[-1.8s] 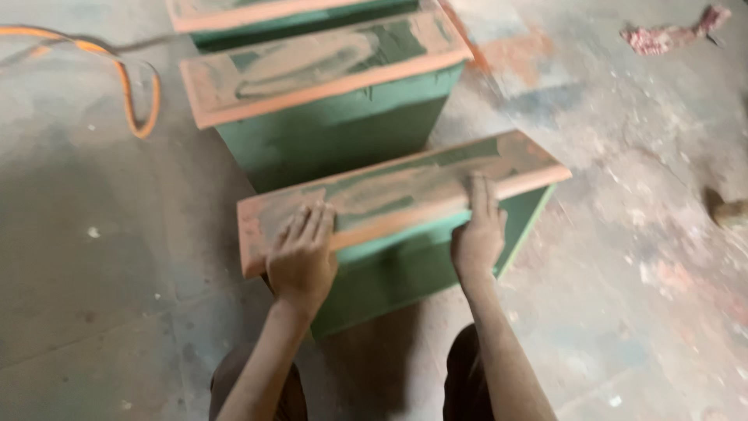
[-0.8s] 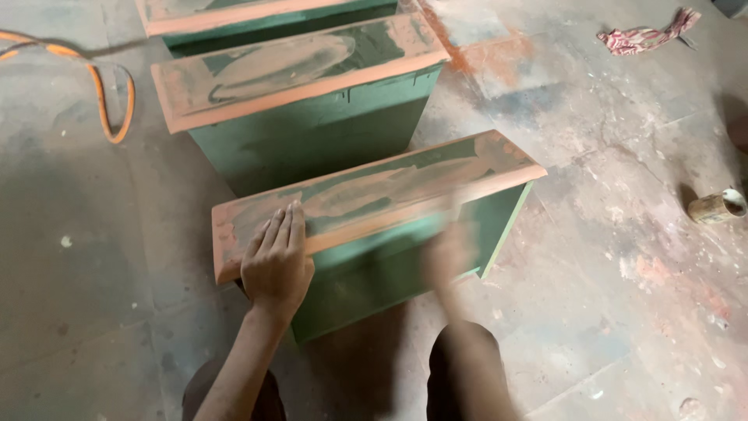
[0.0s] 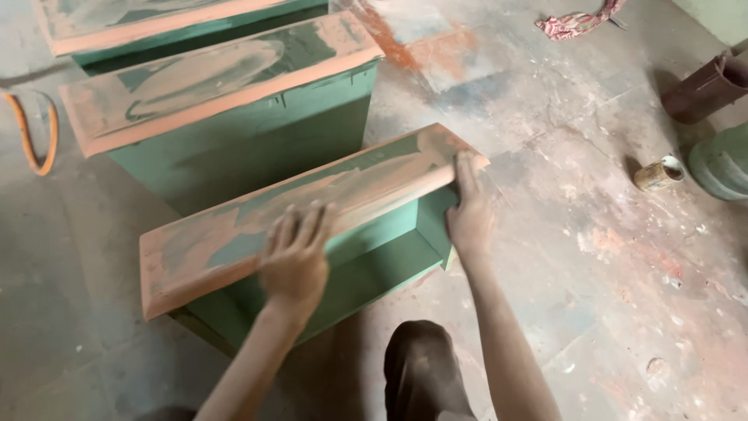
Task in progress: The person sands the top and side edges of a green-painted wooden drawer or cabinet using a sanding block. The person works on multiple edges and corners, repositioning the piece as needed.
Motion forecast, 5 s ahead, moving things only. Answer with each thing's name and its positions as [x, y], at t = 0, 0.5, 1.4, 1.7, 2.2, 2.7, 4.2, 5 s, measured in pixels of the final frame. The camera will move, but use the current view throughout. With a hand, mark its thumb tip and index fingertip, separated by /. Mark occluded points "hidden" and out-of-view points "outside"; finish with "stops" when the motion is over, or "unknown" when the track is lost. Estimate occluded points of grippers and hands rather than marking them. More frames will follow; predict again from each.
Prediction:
green wooden drawer with orange filler: [321, 234] [304, 246] [306, 244] [305, 238] [304, 233] [312, 238] [318, 230] [316, 227]
small dark gray sanding pad: [460, 167] [455, 162] [434, 192] [472, 179] [451, 183] [479, 171] [451, 192] [454, 171]
left hand: [310, 239]/[327, 207] [342, 230]/[345, 214] [343, 231]/[345, 219] [344, 231]/[344, 218] [340, 233]/[343, 219] [368, 208]/[367, 187] [372, 205]/[372, 186] [369, 201]/[369, 180]
right hand: [450, 210]/[449, 157] [455, 202]/[465, 150] [431, 240]/[438, 186] [460, 218]/[477, 162] [444, 228]/[457, 172] [456, 218]/[486, 162] [442, 236]/[477, 181] [451, 217]/[464, 170]

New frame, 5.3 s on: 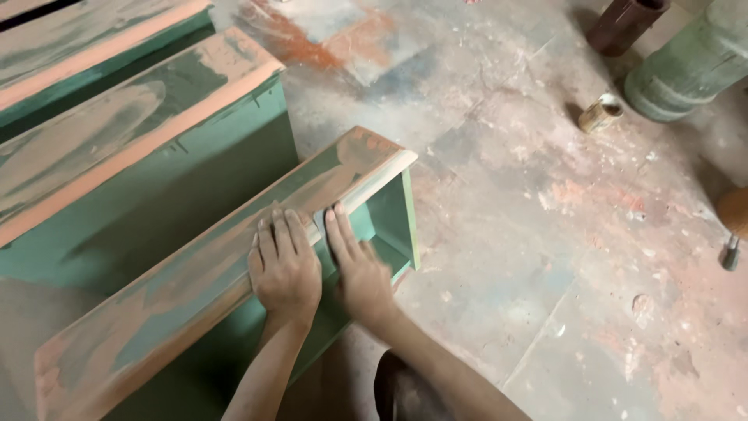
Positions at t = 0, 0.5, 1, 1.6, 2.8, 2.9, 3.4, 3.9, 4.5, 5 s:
green wooden drawer with orange filler: [245, 281] [247, 281] [249, 281] [245, 279] [254, 282] [248, 286] [273, 284] [276, 270] [289, 260] [293, 253]
small dark gray sanding pad: [326, 220] [384, 166] [402, 142] [397, 147] [402, 147] [390, 154] [369, 187] [318, 214] [231, 286] [146, 348]
left hand: [293, 226]/[284, 210] [295, 220]/[284, 209] [297, 218]/[283, 208] [298, 223]/[287, 206] [299, 233]/[287, 211] [299, 237]/[287, 210] [145, 331]/[124, 301] [106, 295]/[115, 295] [130, 277]/[144, 283] [137, 275]/[142, 259]
right hand: [348, 275]/[335, 219] [384, 219]/[394, 164] [397, 191]/[415, 135] [400, 206]/[396, 154] [407, 189]/[404, 133] [402, 202]/[395, 146] [374, 224]/[363, 176] [311, 257]/[306, 215] [241, 314]/[217, 278] [198, 383]/[134, 352]

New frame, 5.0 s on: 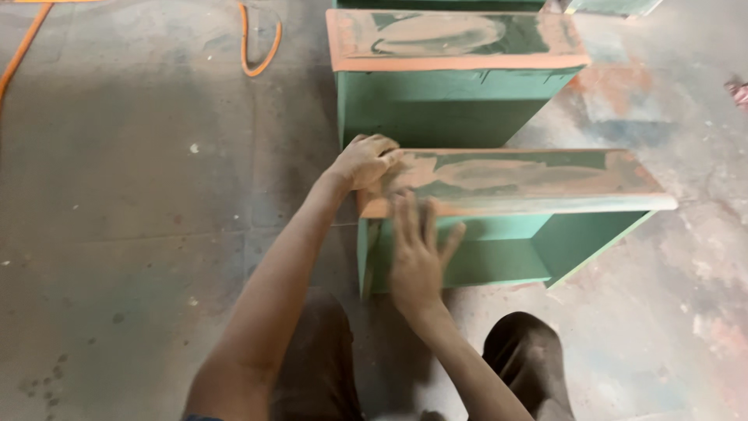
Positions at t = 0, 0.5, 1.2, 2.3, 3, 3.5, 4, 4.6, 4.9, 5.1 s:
green wooden drawer with orange filler: [500, 214] [507, 216] [504, 212] [494, 215] [496, 214] [488, 210] stops
small dark gray sanding pad: [404, 201] [390, 195] [415, 201] [439, 202] [394, 192] [429, 187] [463, 187] [437, 185] [512, 184] [437, 190]
left hand: [397, 154]/[395, 146] [398, 158]/[405, 146] [388, 147]/[397, 144] [381, 151]/[390, 147] [381, 145]/[386, 142] [372, 141]/[379, 138] stops
right hand: [410, 247]/[402, 197] [395, 234]/[381, 193] [412, 237]/[406, 188] [437, 236]/[433, 188] [397, 241]/[389, 193] [430, 241]/[428, 188] [456, 235]/[467, 186] [425, 232]/[443, 187] [478, 225]/[493, 177] [419, 222]/[432, 179]

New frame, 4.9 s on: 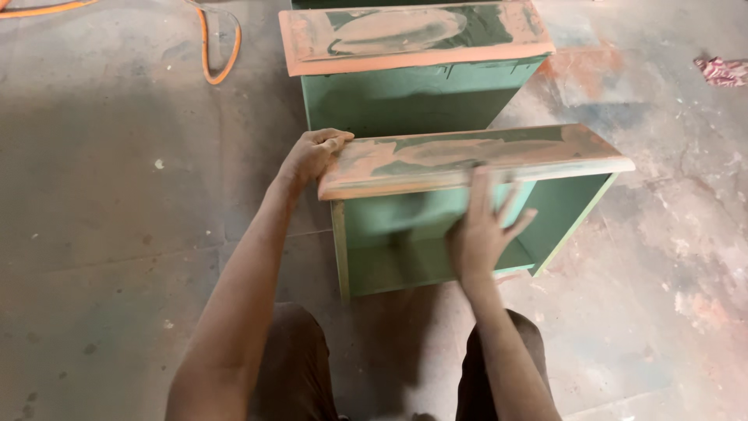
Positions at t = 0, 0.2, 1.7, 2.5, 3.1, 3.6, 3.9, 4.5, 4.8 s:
small dark gray sanding pad: [480, 174] [408, 186] [437, 191] [361, 189] [393, 197] [343, 212] [341, 203] [369, 203] [343, 212]
right hand: [451, 217]/[462, 169] [393, 218]/[401, 175] [412, 223]/[427, 185] [373, 230]/[350, 197] [411, 232]/[386, 191] [381, 243]/[332, 219] [377, 238]/[335, 209] [396, 235]/[348, 205] [383, 238]/[334, 214]

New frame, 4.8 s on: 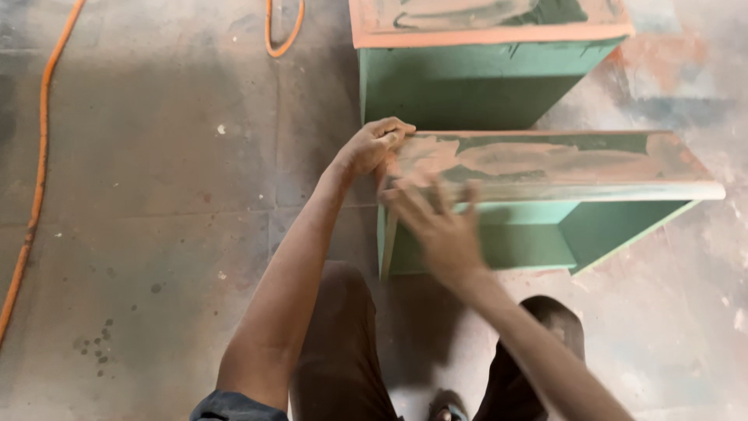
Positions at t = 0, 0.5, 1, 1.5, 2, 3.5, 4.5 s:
small dark gray sanding pad: [400, 193] [439, 187] [408, 186] [386, 184] [408, 185] [395, 187] [399, 177]
right hand: [436, 224]/[391, 194] [456, 225]/[424, 183] [424, 223]/[400, 178] [402, 227]/[378, 180] [424, 222]/[401, 177] [422, 212]/[382, 193] [393, 217]/[387, 176]

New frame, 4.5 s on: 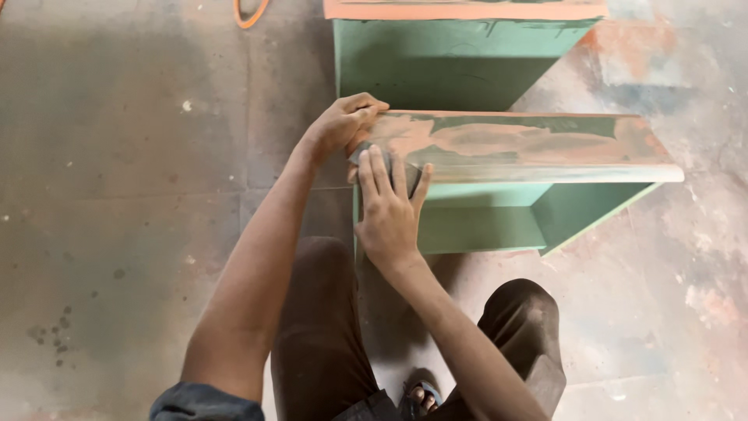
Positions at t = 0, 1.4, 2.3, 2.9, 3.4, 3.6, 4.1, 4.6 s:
green wooden drawer with orange filler: [500, 175] [515, 196] [504, 196] stops
small dark gray sanding pad: [376, 164] [349, 213] [353, 238] [354, 247] [337, 225] [363, 216] [357, 151] [358, 146]
left hand: [375, 109]/[385, 110] [342, 238]/[335, 205] [342, 223]/[360, 208] [359, 243]/[360, 225] [337, 243]/[335, 216] [389, 238]/[385, 207] [374, 171]/[343, 140] [372, 176]/[365, 142]
right hand: [371, 205]/[365, 163] [410, 206]/[411, 195] [363, 189]/[404, 150] [374, 168]/[376, 163] [362, 163]/[371, 158] [371, 160]/[367, 151] [379, 152]/[373, 149] [378, 152]/[376, 154]

